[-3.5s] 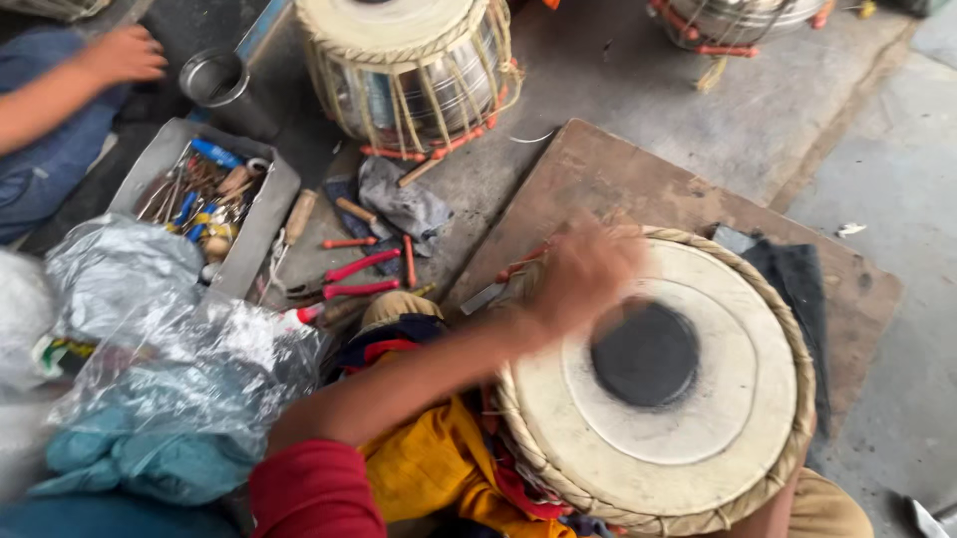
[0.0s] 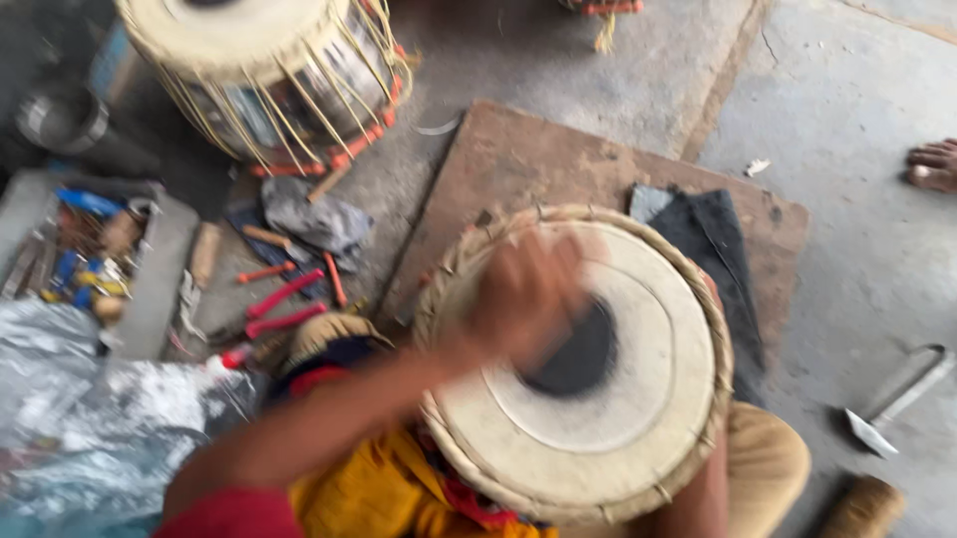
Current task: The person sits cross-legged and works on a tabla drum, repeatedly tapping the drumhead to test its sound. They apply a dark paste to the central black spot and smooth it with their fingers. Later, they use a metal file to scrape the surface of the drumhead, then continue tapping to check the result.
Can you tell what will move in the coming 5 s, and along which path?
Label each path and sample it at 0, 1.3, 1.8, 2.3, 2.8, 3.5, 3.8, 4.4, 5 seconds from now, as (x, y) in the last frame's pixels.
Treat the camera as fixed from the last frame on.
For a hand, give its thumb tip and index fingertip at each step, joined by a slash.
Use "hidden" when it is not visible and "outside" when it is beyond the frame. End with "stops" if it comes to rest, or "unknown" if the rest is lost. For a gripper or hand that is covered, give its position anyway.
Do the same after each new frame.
tabla drum with cream head and black spot: hidden hidden hidden (547, 340) (556, 337) (557, 338) (559, 335) (569, 340) (571, 335)
grey denim cloth with black stain: (706, 254) (706, 254) (706, 254) (706, 254) (712, 228) (764, 257) (758, 257) (748, 240) (749, 238)
left hand: (580, 241)/(557, 254) (572, 185)/(571, 183) (619, 129)/(615, 147) (607, 220)/(623, 211) (619, 218)/(637, 209) (624, 225)/(626, 244) (618, 220)/(634, 234) (645, 223)/(649, 228) (566, 137)/(572, 143)

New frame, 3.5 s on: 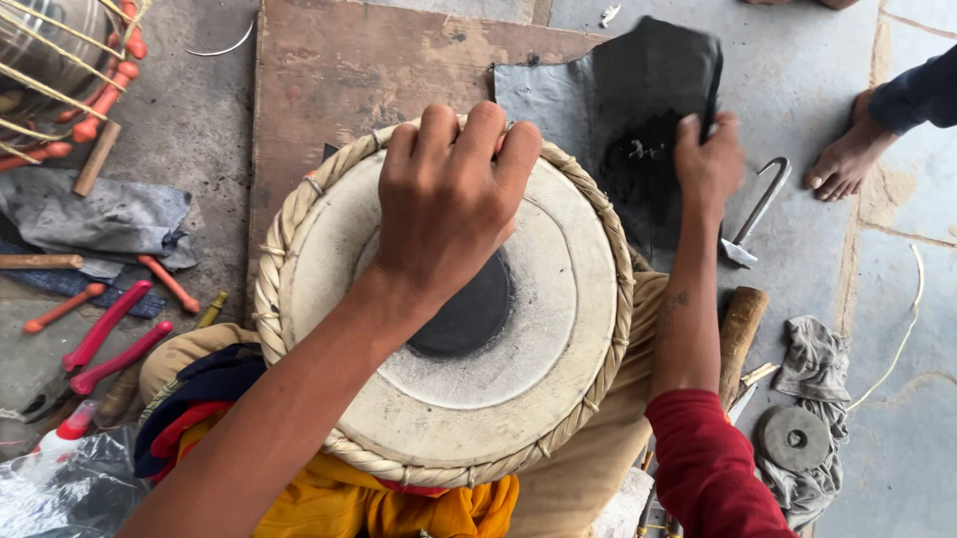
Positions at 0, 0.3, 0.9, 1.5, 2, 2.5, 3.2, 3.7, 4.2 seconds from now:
grey denim cloth with black stain: (636, 127) (629, 127) (617, 112) stops
left hand: (488, 136)/(496, 159) (480, 131)/(502, 144) (511, 126)/(517, 131) (390, 27)/(400, 35) (381, 28)/(375, 9) (379, 26)/outside (375, 37)/outside (373, 29)/outside (361, 43)/(352, 20)
right hand: (690, 121)/(717, 116) (685, 153)/(718, 127) (600, 170)/(609, 131) (593, 183)/(594, 137) (594, 198)/(590, 151) (635, 156)/(648, 141) (609, 167)/(622, 142) (626, 151)/(642, 141) (596, 173)/(606, 147)

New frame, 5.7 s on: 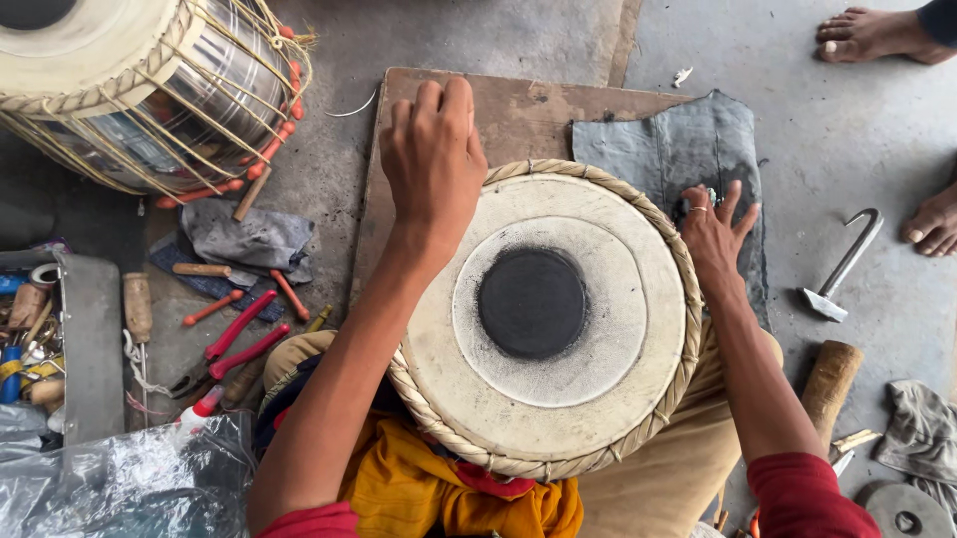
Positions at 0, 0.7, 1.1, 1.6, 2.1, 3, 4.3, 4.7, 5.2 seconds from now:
right hand: (668, 209)/(687, 187) (658, 232)/(663, 207) (657, 247)/(667, 211) (686, 214)/(716, 187) (655, 230)/(683, 206) (653, 251)/(677, 206) (650, 251)/(665, 212) (653, 265)/(660, 217) (671, 242)/(678, 231)

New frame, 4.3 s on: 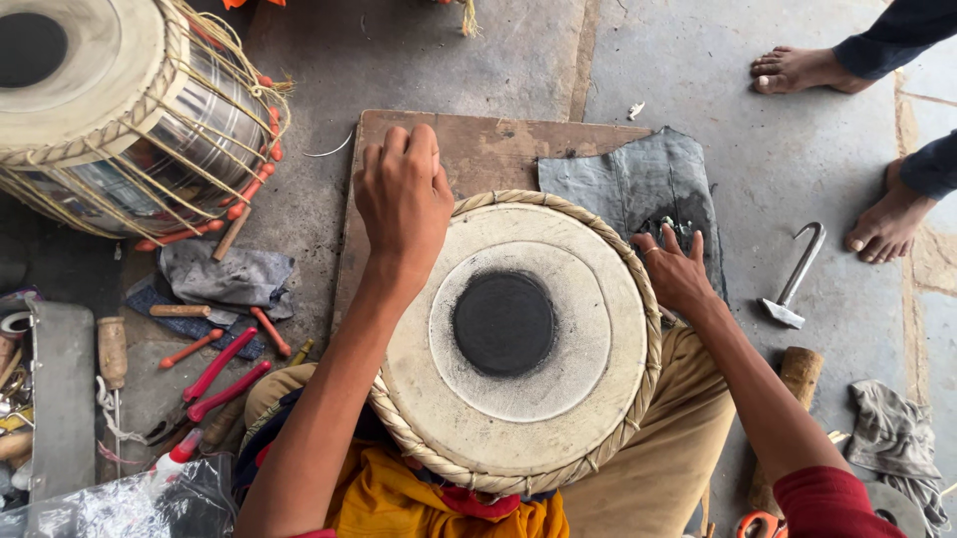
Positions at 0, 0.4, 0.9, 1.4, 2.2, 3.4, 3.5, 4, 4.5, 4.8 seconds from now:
left hand: (431, 161)/(427, 160) (431, 162)/(427, 163) (430, 160)/(426, 160) (435, 158)/(429, 158) (436, 159)/(432, 151) (431, 138)/(428, 124) (433, 138)/(430, 122) (439, 139)/(437, 120) (443, 148)/(441, 133) (444, 148)/(442, 134)
right hand: (621, 273)/(632, 236) (625, 286)/(628, 240) (641, 264)/(646, 253) (631, 257)/(642, 228) (626, 252)/(642, 216) (625, 251)/(666, 201) (623, 253)/(649, 203) (638, 237)/(646, 207) (635, 238)/(636, 204) (632, 249)/(633, 217)

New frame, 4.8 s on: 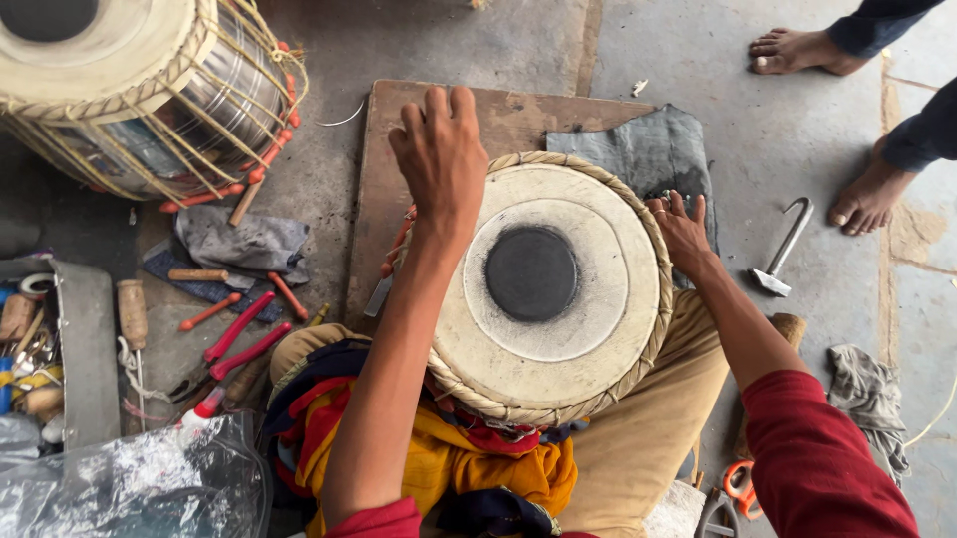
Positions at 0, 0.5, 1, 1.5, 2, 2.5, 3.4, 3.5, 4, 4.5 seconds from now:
small lump of black paste: hidden hidden (734, 158) (673, 175) hidden hidden (669, 195) (674, 182) (671, 173) hidden
left hand: (455, 118)/(454, 103) (454, 110)/(456, 98) (451, 109)/(454, 91) (451, 93)/(454, 75) (457, 88)/(456, 67) (457, 102)/(458, 88) (455, 109)/(455, 95) (453, 109)/(455, 96) (453, 107)/(452, 90) (448, 110)/(448, 97)
right hand: (630, 225)/(632, 194) (638, 216)/(648, 191) (746, 195)/(778, 175) (677, 184)/(703, 147) (630, 220)/(641, 175) (632, 198)/(641, 167) (687, 172)/(698, 162) (690, 166)/(703, 159) (684, 171)/(697, 160) (622, 248)/(632, 203)

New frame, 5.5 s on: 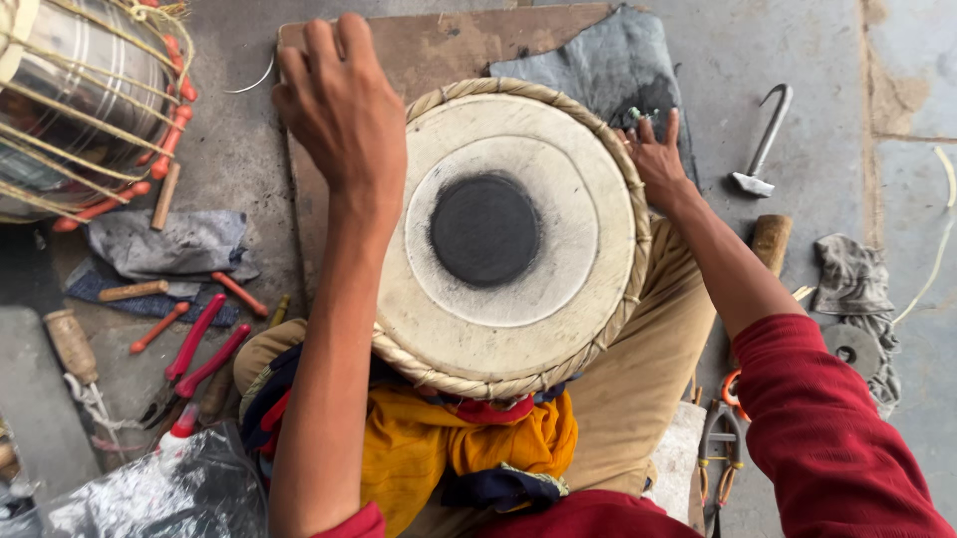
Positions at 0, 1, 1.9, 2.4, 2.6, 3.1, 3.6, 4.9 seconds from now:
tabla drum with cream head and black spot: (492, 238) (492, 238) (492, 238) (492, 238) (492, 238) (506, 241) (530, 247) (527, 249)
small lump of black paste: hidden hidden (653, 85) (657, 91) (700, 100) (490, 236) (506, 252) hidden
left hand: (359, 57)/(346, 30) (363, 64)/(360, 41) (347, 14)/(341, 13) (553, 496)/(527, 480) (564, 498)/(545, 485) (365, 211)/(337, 167) (427, 204)/(398, 156) (424, 213)/(391, 186)
right hand: (613, 168)/(607, 124) (615, 164)/(602, 120) (672, 82)/(693, 68) (680, 92)/(696, 84) (725, 116)/(760, 100) (521, 360)/(493, 274) (555, 362)/(560, 297) (562, 316)/(535, 266)

